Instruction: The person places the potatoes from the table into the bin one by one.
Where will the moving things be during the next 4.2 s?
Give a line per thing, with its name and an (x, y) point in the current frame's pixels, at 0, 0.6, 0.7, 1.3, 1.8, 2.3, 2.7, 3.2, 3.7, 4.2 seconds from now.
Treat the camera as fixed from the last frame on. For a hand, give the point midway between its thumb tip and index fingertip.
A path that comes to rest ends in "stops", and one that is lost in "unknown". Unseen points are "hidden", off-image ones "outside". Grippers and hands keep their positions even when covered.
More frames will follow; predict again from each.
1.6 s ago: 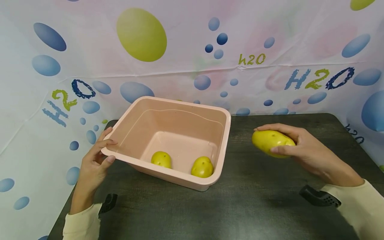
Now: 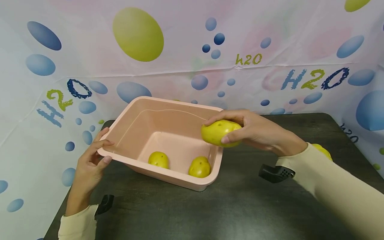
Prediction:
yellow potato: (221, 133) (195, 122) (190, 120) (161, 121) (152, 126) (152, 125) (157, 138) stops
right hand: (212, 132) (184, 121) (178, 119) (146, 119) (137, 127) (137, 127) (139, 125) (140, 124) (146, 120) (158, 119)

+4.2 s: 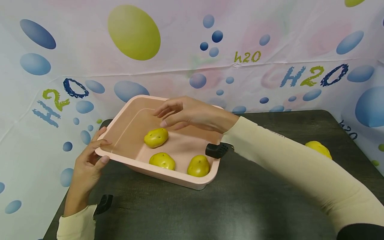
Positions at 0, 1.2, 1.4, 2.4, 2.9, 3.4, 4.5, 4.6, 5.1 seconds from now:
right hand: (156, 119) (230, 127) (243, 128) (285, 145) (308, 144) (322, 143) (309, 147) (308, 148) (304, 149)

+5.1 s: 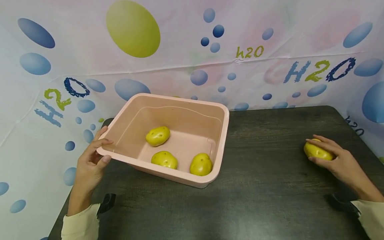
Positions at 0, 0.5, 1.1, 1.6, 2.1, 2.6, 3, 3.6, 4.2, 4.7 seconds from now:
yellow potato: (319, 151) (320, 151) (316, 150) (310, 149) (303, 149) (289, 145) (274, 141) (247, 136) (217, 124) (192, 118)
right hand: (308, 147) (308, 147) (305, 146) (299, 147) (291, 149) (279, 145) (263, 141) (237, 134) (206, 121) (179, 114)

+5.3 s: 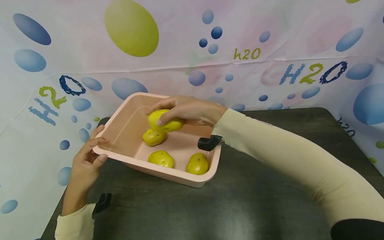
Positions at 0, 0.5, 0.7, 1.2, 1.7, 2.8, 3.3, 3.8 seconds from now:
yellow potato: (166, 120) (159, 128) (161, 132) (164, 146) (177, 144) stops
right hand: (150, 119) (143, 129) (145, 133) (156, 135) (157, 130) (175, 135) (194, 139) (228, 139)

